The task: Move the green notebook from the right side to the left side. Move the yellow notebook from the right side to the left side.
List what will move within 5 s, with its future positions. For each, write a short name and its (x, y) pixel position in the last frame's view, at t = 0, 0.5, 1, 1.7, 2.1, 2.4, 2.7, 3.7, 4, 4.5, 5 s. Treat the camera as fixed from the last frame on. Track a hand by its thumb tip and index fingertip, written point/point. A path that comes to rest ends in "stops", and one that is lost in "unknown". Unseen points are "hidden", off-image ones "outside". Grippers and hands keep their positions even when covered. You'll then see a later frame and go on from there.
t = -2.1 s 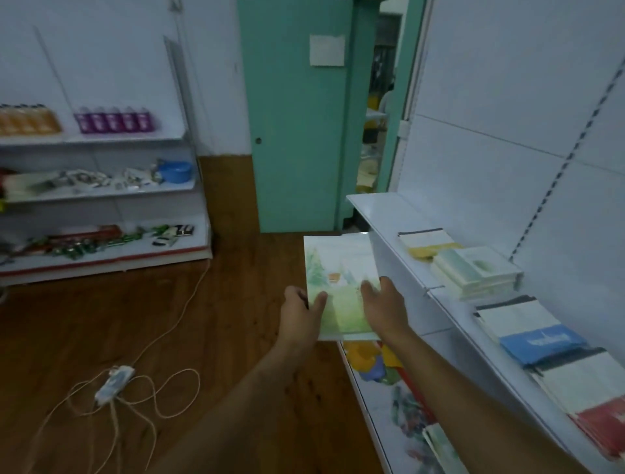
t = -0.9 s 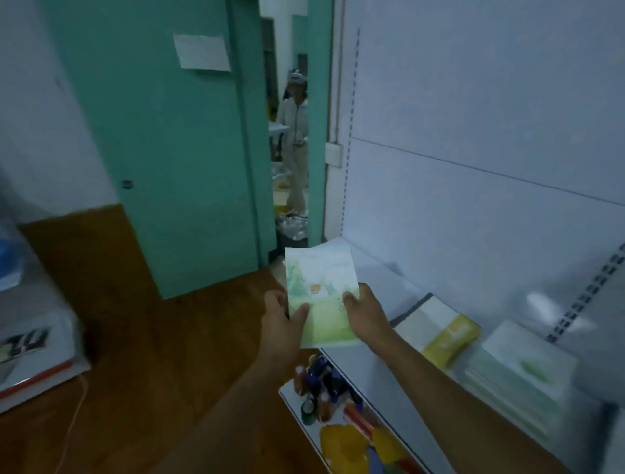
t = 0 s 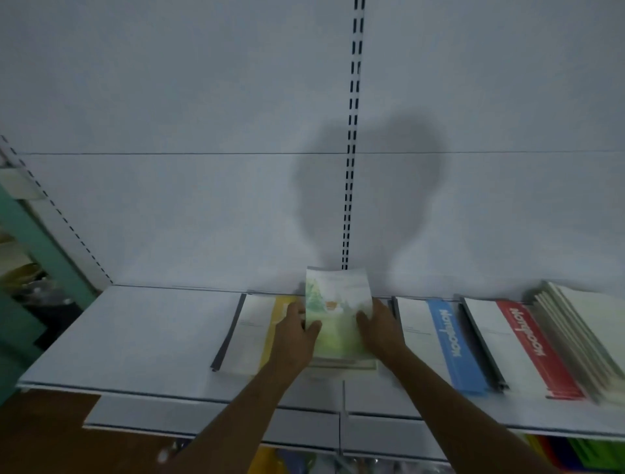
left hand: (316, 320)/(307, 313) (318, 320)/(309, 308) (463, 351)/(458, 353) outside unknown
right hand: (362, 312)/(360, 303) (352, 314)/(367, 301) (511, 370)/(517, 368) unknown

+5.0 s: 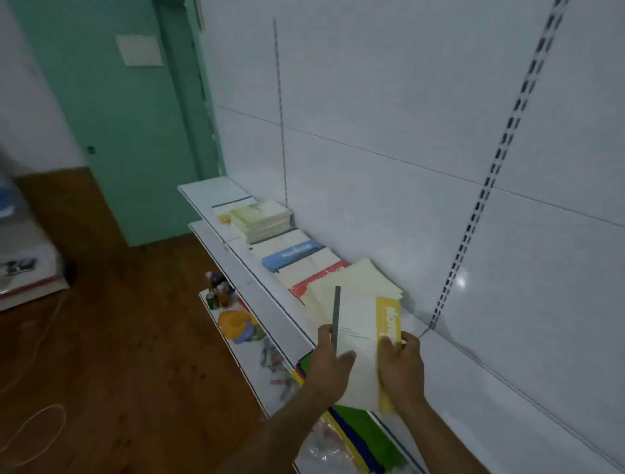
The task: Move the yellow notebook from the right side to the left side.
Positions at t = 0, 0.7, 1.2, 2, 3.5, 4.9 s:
white notebooks with yellow stripe: (365, 347) (172, 280) (109, 242) (58, 193) (231, 201) (239, 204)
left hand: (351, 348)/(341, 329) (139, 281)/(131, 267) (82, 239)/(69, 234) (38, 189)/(27, 184) (213, 188)/(220, 186) (228, 185)/(231, 183)
right hand: (386, 336)/(395, 332) (178, 264)/(189, 260) (114, 226)/(128, 223) (63, 180)/(70, 181) (224, 187)/(232, 189) (234, 187)/(239, 193)

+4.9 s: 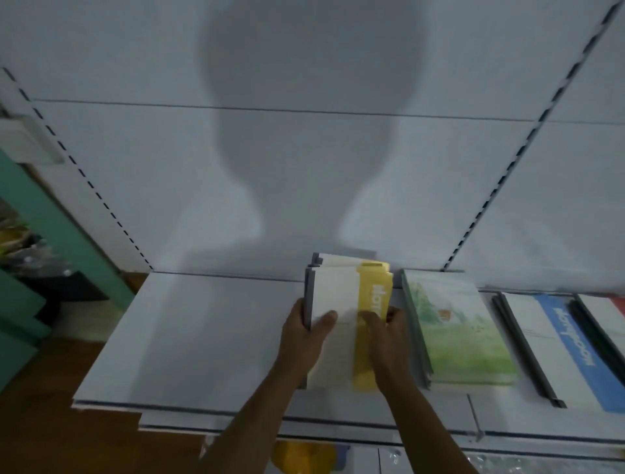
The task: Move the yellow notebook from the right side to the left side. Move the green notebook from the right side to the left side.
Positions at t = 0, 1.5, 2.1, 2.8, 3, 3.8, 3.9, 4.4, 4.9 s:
white notebooks with yellow stripe: (346, 324) (323, 332) (326, 340) (327, 335) (331, 340) (310, 339) (307, 338) (306, 343) (297, 342)
left hand: (335, 314)/(322, 302) (292, 288)/(312, 283) (289, 297)/(311, 294) (278, 319)/(302, 320) (283, 324)/(309, 325) (274, 308)/(272, 325) (284, 323)/(270, 331) (284, 323)/(265, 323) (423, 305)/(397, 298)
right hand: (363, 311)/(372, 312) (366, 297)/(348, 305) (372, 306)/(353, 319) (376, 330)/(350, 336) (366, 337)/(349, 346) (337, 325)/(340, 334) (334, 322)/(341, 330) (337, 307)/(353, 305) (479, 284)/(493, 285)

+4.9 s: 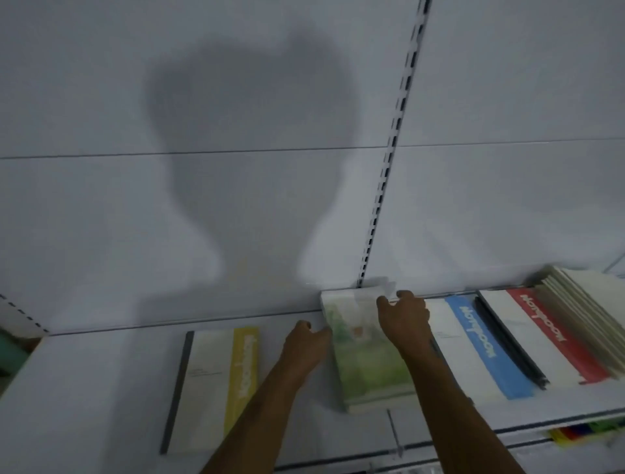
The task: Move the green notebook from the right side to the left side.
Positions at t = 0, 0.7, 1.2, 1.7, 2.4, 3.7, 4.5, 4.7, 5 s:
green illustrated notebooks: (366, 344) (370, 348) (365, 324) (347, 340) (358, 336) (359, 334) (361, 340) (359, 334) (358, 335)
left hand: (330, 326)/(311, 322) (372, 323)/(366, 334) (361, 333)/(340, 293) (343, 365)/(308, 303) (320, 286)/(325, 267) (314, 307)/(340, 307) (310, 314)/(333, 306) (305, 311)/(334, 307) (300, 337)/(321, 324)
right hand: (381, 296)/(397, 295) (375, 315)/(390, 316) (379, 317)/(382, 290) (356, 340)/(370, 307) (400, 298)/(385, 275) (403, 315)/(372, 312) (397, 328)/(378, 321) (398, 308)/(376, 314) (395, 305)/(378, 316)

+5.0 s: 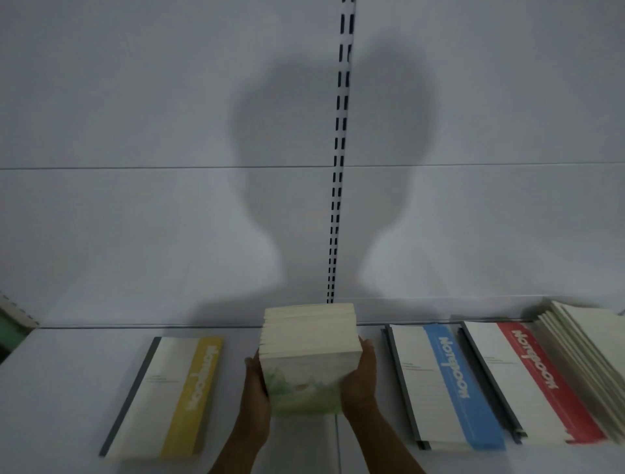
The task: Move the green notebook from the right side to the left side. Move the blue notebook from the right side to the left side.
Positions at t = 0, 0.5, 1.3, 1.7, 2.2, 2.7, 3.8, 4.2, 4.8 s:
green illustrated notebooks: (308, 359) (308, 356) (305, 368) (303, 369) stops
white notebooks with blue stripe: (443, 385) (443, 385) (443, 385) (443, 385) (443, 385) (438, 387) (438, 348) (434, 355) (424, 348)
left hand: (248, 355)/(275, 342) (252, 314)/(266, 333) (264, 327)/(262, 337) (272, 327)/(265, 352) (358, 310)/(352, 315) (432, 356)/(386, 339) (416, 311)/(415, 313) (397, 312)/(404, 302) (384, 301)/(406, 295)
right hand: (343, 331)/(330, 341) (369, 316)/(352, 333) (322, 325)/(333, 349) (321, 330)/(331, 353) (392, 324)/(398, 326) (432, 345)/(449, 323) (487, 309)/(467, 323) (467, 310)/(456, 309) (468, 306)/(449, 313)

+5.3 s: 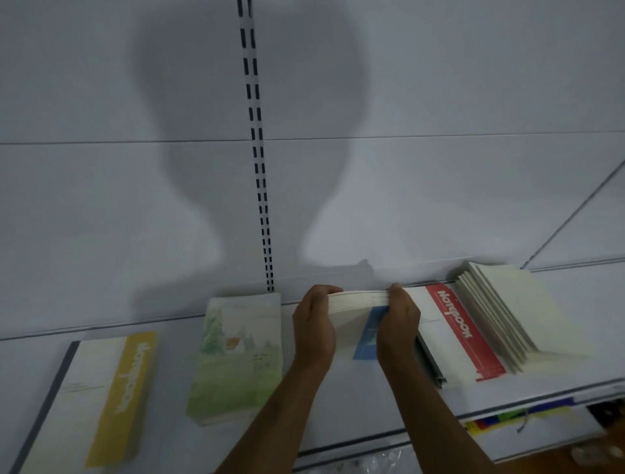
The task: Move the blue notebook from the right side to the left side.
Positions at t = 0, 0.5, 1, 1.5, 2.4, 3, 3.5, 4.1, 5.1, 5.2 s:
white notebooks with blue stripe: (356, 327) (357, 332) (364, 336) (368, 345) (363, 333) (359, 327) (369, 329) (361, 349) (339, 351) (341, 351)
left hand: (324, 291)/(342, 293) (324, 296)/(339, 305) (327, 300)/(350, 301) (328, 305)/(355, 307) (326, 294)/(350, 293) (325, 291)/(345, 290) (325, 298)/(348, 301) (326, 279)/(327, 301) (312, 331)/(299, 329) (308, 329)/(297, 326)
right hand: (395, 287)/(387, 297) (400, 290)/(397, 304) (405, 289)/(390, 304) (404, 295)/(398, 317) (403, 286)/(391, 304) (395, 282)/(387, 301) (411, 302)/(401, 303) (398, 306)/(378, 332) (358, 334)/(366, 325) (355, 331)/(367, 319)

